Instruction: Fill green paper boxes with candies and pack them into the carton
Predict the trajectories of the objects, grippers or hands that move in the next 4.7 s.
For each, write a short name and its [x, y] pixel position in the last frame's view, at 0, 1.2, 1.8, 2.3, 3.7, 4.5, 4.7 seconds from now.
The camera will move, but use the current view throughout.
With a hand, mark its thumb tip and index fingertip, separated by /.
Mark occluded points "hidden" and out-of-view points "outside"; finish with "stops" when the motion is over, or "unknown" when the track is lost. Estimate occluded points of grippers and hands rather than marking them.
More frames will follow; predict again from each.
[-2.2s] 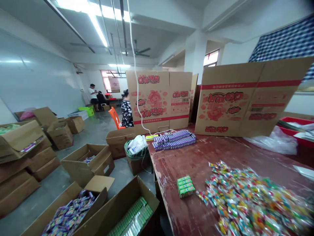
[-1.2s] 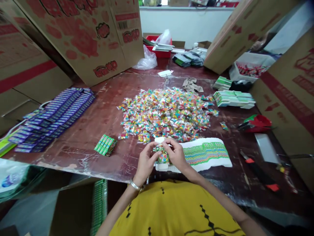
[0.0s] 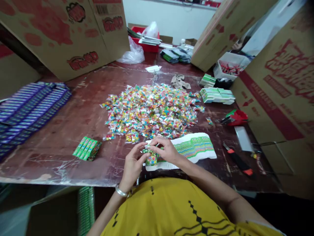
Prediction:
green paper candy box: [151, 156] [129, 155] [136, 151] [141, 153] [123, 154] [82, 150] [71, 148]
left hand: [148, 154]/[146, 145] [132, 161]/[130, 154] [139, 156]/[132, 144] [144, 156]/[140, 147] [125, 154]/[122, 145] [84, 141]/[77, 133] [140, 159]/[132, 143]
right hand: [149, 148]/[150, 149] [141, 133]/[140, 134] [141, 137]/[140, 138] [145, 146]/[145, 145] [140, 165]/[130, 139] [154, 142]/[151, 137] [151, 141]/[151, 141]

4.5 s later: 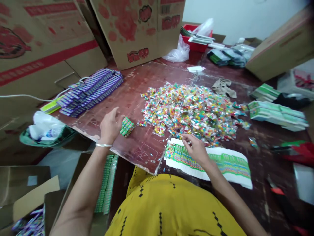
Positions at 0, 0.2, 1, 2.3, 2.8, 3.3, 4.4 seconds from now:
green paper candy box: [127, 125] [120, 121] stops
green paper candy box: [170, 151] [170, 151] [175, 148] [174, 145] [178, 148] [176, 151] [162, 140]
left hand: [129, 120]/[125, 111] [165, 152]/[162, 134] [174, 150]/[176, 145] [175, 145]/[176, 144] [176, 147]/[174, 137] [176, 147]/[171, 138] [158, 144]/[153, 137]
right hand: [183, 141]/[180, 135] [179, 139]/[178, 139] [183, 139]/[180, 135] [182, 146]/[184, 137] [180, 143]/[180, 137] [178, 141]/[181, 142] [177, 128]/[178, 127]

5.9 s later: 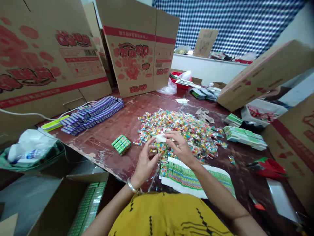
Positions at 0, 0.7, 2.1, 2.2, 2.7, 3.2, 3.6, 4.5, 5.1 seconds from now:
green paper candy box: [161, 148] [160, 160] [130, 145] [128, 148] stops
green paper candy box: hidden hidden [164, 169] [164, 169] [165, 167] [169, 161] [169, 165] [168, 161] [168, 163]
left hand: [161, 154]/[157, 141] [161, 162]/[156, 152] [135, 151]/[131, 144] [147, 158]/[141, 148] [165, 177]/[161, 162] [167, 164]/[168, 160] [169, 169]/[173, 163] [168, 163]/[167, 156] [167, 163]/[166, 153]
right hand: [167, 143]/[163, 140] [160, 153]/[162, 153] [170, 155]/[168, 147] [174, 155]/[171, 152] [171, 156]/[171, 157] [176, 152]/[175, 149] [172, 169]/[172, 163] [171, 156]/[172, 158] [168, 154]/[170, 156]

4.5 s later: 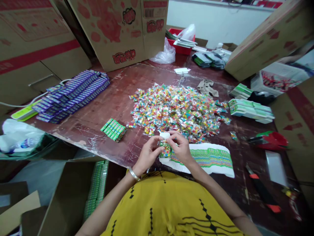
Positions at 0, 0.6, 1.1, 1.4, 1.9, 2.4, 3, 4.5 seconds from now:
green paper candy box: [165, 146] [164, 148] [160, 149] [146, 147] [140, 148] [151, 145] stops
left hand: [164, 148]/[163, 141] [163, 149]/[162, 137] [157, 146]/[152, 142] [146, 150]/[143, 143] [141, 154]/[139, 146] [153, 151]/[151, 146] [156, 147]/[149, 132] [153, 143]/[149, 134]
right hand: [168, 140]/[169, 142] [164, 138]/[167, 140] [159, 162]/[155, 139] [153, 145]/[151, 131] [155, 127]/[154, 129] [154, 133]/[155, 136] [155, 133]/[156, 138] [155, 156]/[152, 134]

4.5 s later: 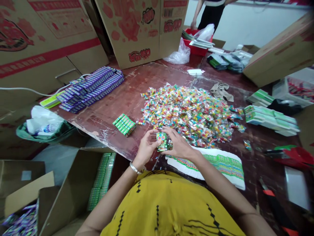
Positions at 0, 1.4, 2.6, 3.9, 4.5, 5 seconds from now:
green paper candy box: [162, 141] [134, 130] stops
green paper candy box: hidden [174, 149] [170, 140] [172, 148] [154, 146] [147, 144]
left hand: [162, 141]/[158, 132] [173, 149]/[169, 149] [169, 142]/[163, 130] [170, 144]/[170, 135] [155, 151]/[153, 142] [147, 146]/[148, 143]
right hand: [163, 154]/[162, 132] [181, 138]/[182, 139] [175, 140]/[176, 134] [173, 143]/[173, 139] [159, 142]/[157, 130] [160, 123]/[160, 126]

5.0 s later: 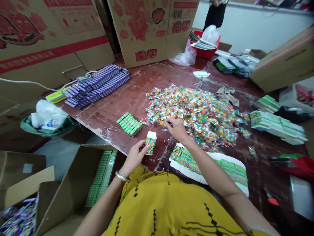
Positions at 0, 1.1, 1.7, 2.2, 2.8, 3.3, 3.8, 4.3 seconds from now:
green paper candy box: [150, 144] [172, 145] [175, 147] [167, 144] [153, 137] [142, 131] stops
green paper candy box: [176, 153] [176, 153] [176, 153] [176, 153] [176, 153] [177, 152] [183, 154] [181, 150]
left hand: [150, 147]/[151, 143] [171, 147]/[167, 138] [171, 148]/[168, 135] [166, 143]/[161, 136] [156, 140]/[151, 130] [176, 163]/[172, 147] [180, 154]/[181, 152] [177, 153]/[183, 146]
right hand: [164, 124]/[164, 126] [171, 139]/[170, 139] [171, 137]/[173, 138] [165, 155]/[165, 134] [184, 140]/[181, 138] [184, 145]/[182, 141] [190, 141]/[190, 141] [191, 146]/[189, 134]

